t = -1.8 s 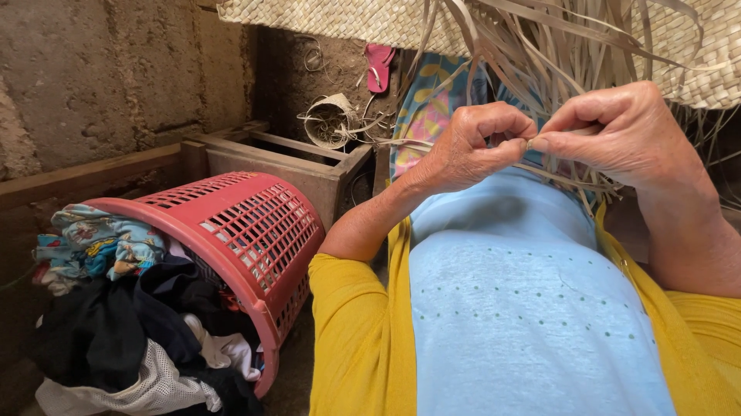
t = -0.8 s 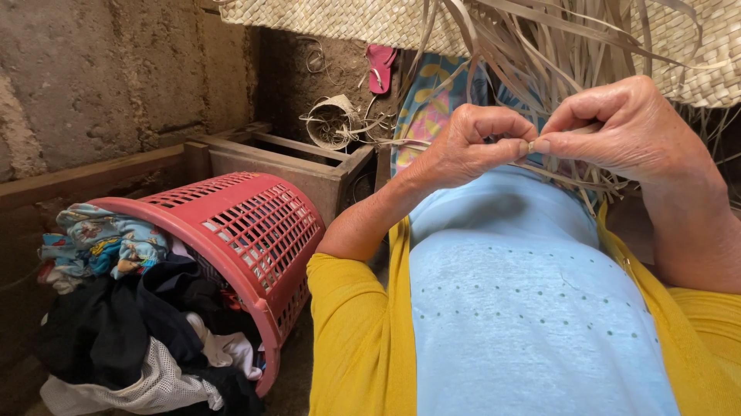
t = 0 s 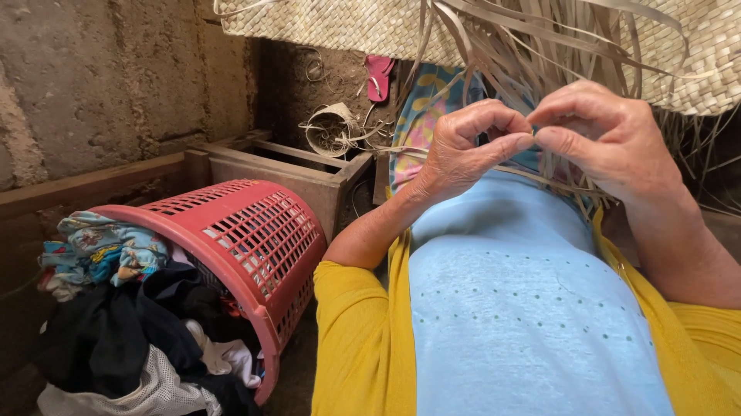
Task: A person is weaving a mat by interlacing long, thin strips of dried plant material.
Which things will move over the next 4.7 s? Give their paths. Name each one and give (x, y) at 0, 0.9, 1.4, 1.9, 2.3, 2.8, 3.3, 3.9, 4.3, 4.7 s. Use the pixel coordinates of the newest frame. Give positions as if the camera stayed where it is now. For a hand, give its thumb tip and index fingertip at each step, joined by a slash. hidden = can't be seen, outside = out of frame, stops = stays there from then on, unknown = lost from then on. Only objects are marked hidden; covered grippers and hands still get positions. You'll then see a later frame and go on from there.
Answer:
thin dried leaf strip: (534, 132) (562, 133) (565, 139) (564, 163) (559, 166) (566, 159) (554, 143) (553, 138) (543, 153) (543, 147)
left hand: (526, 146)/(525, 139) (547, 155)/(559, 140) (551, 155)/(559, 145) (547, 161)/(548, 162) (549, 163)/(546, 167) (557, 153)/(555, 127) (546, 160)/(549, 151) (538, 152)/(540, 144) stops
right hand: (542, 144)/(535, 130) (584, 126)/(584, 122) (578, 145)/(580, 143) (580, 169)/(570, 167) (572, 175)/(564, 171) (576, 167)/(570, 165) (567, 163)/(563, 160) (556, 153)/(556, 155) stops

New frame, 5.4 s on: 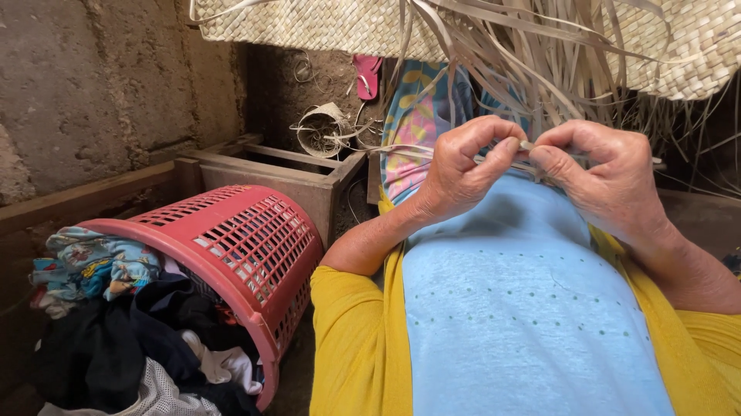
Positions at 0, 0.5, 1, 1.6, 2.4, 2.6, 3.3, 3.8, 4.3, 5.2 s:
thin dried leaf strip: (526, 146) (528, 158) (542, 163) (530, 161) (533, 152) (534, 151) (545, 157) (547, 153) stops
left hand: (512, 148)/(520, 144) (520, 155)/(527, 162) (517, 154)/(521, 161) (516, 169)/(524, 162) (522, 160)/(523, 158) (524, 159)/(524, 157) (529, 163)/(534, 160) (532, 160)/(535, 156) stops
right hand: (533, 159)/(536, 152) (544, 161)/(536, 158) (563, 159)/(552, 162) (545, 165)/(544, 159) (533, 158)/(541, 154) (535, 157)/(545, 151) (559, 157)/(556, 153) (558, 156)/(558, 153) (553, 154)/(558, 149) (552, 159)/(556, 151)

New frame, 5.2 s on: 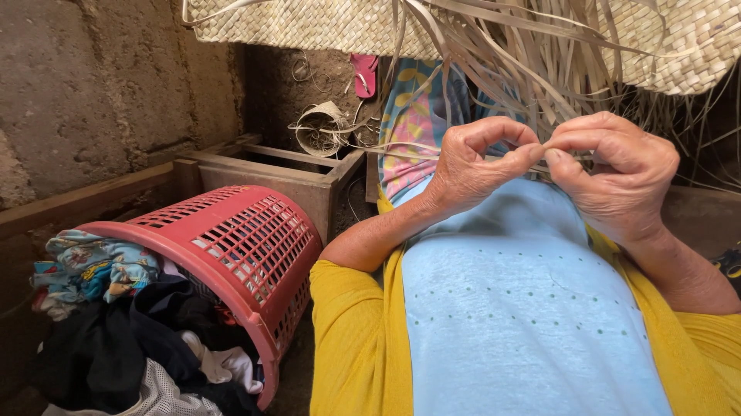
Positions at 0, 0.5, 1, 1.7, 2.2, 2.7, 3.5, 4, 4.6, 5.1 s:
thin dried leaf strip: (543, 148) (536, 147) (537, 130) (498, 111) (514, 130) (523, 122) (438, 93) (508, 120) (482, 63) (501, 119)
left hand: (531, 156)/(532, 151) (518, 152)/(526, 143) (517, 130)/(524, 100) (491, 112)/(488, 103) (413, 54)/(414, 48) (446, 106)/(443, 93) (262, 107)/(299, 105) (480, 111)/(488, 123) (319, 121)/(325, 133) (483, 129)/(504, 118)
right hand: (551, 157)/(555, 148) (543, 157)/(540, 142) (544, 142)/(539, 141) (510, 122)/(503, 110) (530, 144)/(520, 135) (537, 116)/(521, 121) (544, 124)/(534, 128) (535, 125)/(523, 122) (664, 73)/(661, 51) (495, 155)/(486, 146)

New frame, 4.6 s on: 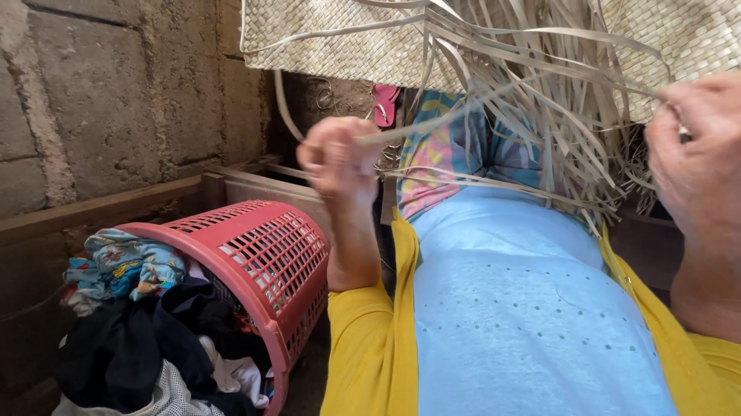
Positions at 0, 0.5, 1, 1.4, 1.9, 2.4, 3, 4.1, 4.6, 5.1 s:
thin dried leaf strip: (498, 92) (514, 141) (467, 135) (459, 126) (465, 135) (478, 145) (470, 127) (484, 142) (486, 133) (490, 147)
left hand: (351, 135)/(356, 145) (497, 150)/(517, 141) (376, 65)/(376, 60) (351, 61)/(315, 49) (457, 116)/(470, 111) (360, 60)/(373, 62) (484, 132)/(497, 128) (376, 113)/(365, 107) (334, 147)/(333, 149) (351, 139)/(347, 141)
right hand: (661, 109)/(657, 90) (508, 173)/(500, 164) (552, 224)/(538, 216) (579, 175)/(573, 162) (505, 196)/(496, 189) (586, 195)/(571, 186) (508, 184)/(495, 176) (562, 169)/(552, 166) (570, 163)/(561, 159) (543, 184)/(538, 179)

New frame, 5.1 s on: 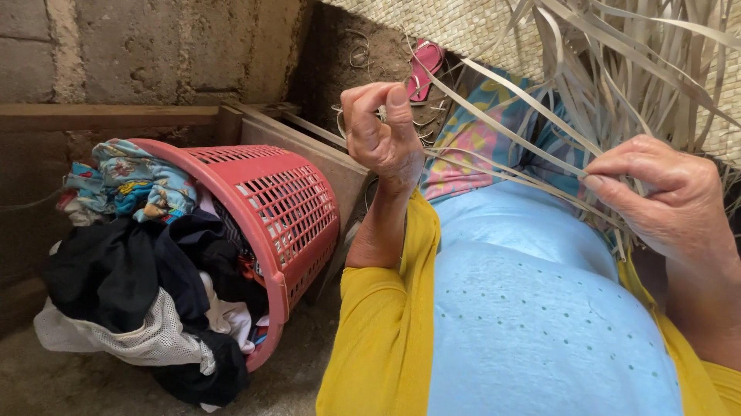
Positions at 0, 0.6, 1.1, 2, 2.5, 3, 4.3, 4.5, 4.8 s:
thin dried leaf strip: (544, 136) (567, 145) outside outside outside (470, 5) (616, 53) (628, 67) (619, 61)
partly woven mat with loose strips: (625, 64) (625, 64) (625, 64) outside (587, 14) (596, 10) (610, 15) (608, 15) (597, 17)
left hand: (404, 91)/(400, 91) (567, 163)/(566, 157) (478, 7)/outside outside outside outside outside outside outside
right hand: (591, 188)/(588, 181) (579, 175)/(576, 166) (731, 9)/outside outside outside outside (575, 6)/outside outside outside

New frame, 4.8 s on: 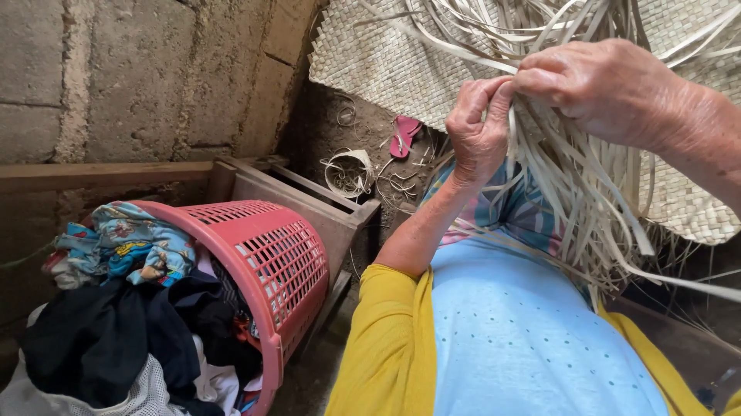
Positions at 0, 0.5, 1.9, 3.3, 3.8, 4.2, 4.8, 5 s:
partly woven mat with loose strips: (567, 133) (572, 128) (576, 87) (583, 82) (588, 83) (589, 82) (578, 83) (576, 88)
left hand: (514, 90)/(515, 83) (517, 93)/(517, 83) (501, 73)/(514, 86) (505, 86)/(513, 84) (529, 103)/(526, 85) (528, 100)/(533, 92) (516, 87)/(514, 73) (448, 38)/(446, 30)
right hand: (547, 86)/(524, 78) (506, 78)/(517, 74) (535, 164)/(533, 169) (553, 145)/(552, 126) (557, 142)/(547, 130) (560, 151)/(552, 132) (546, 152)/(537, 139) (545, 153)/(535, 139)

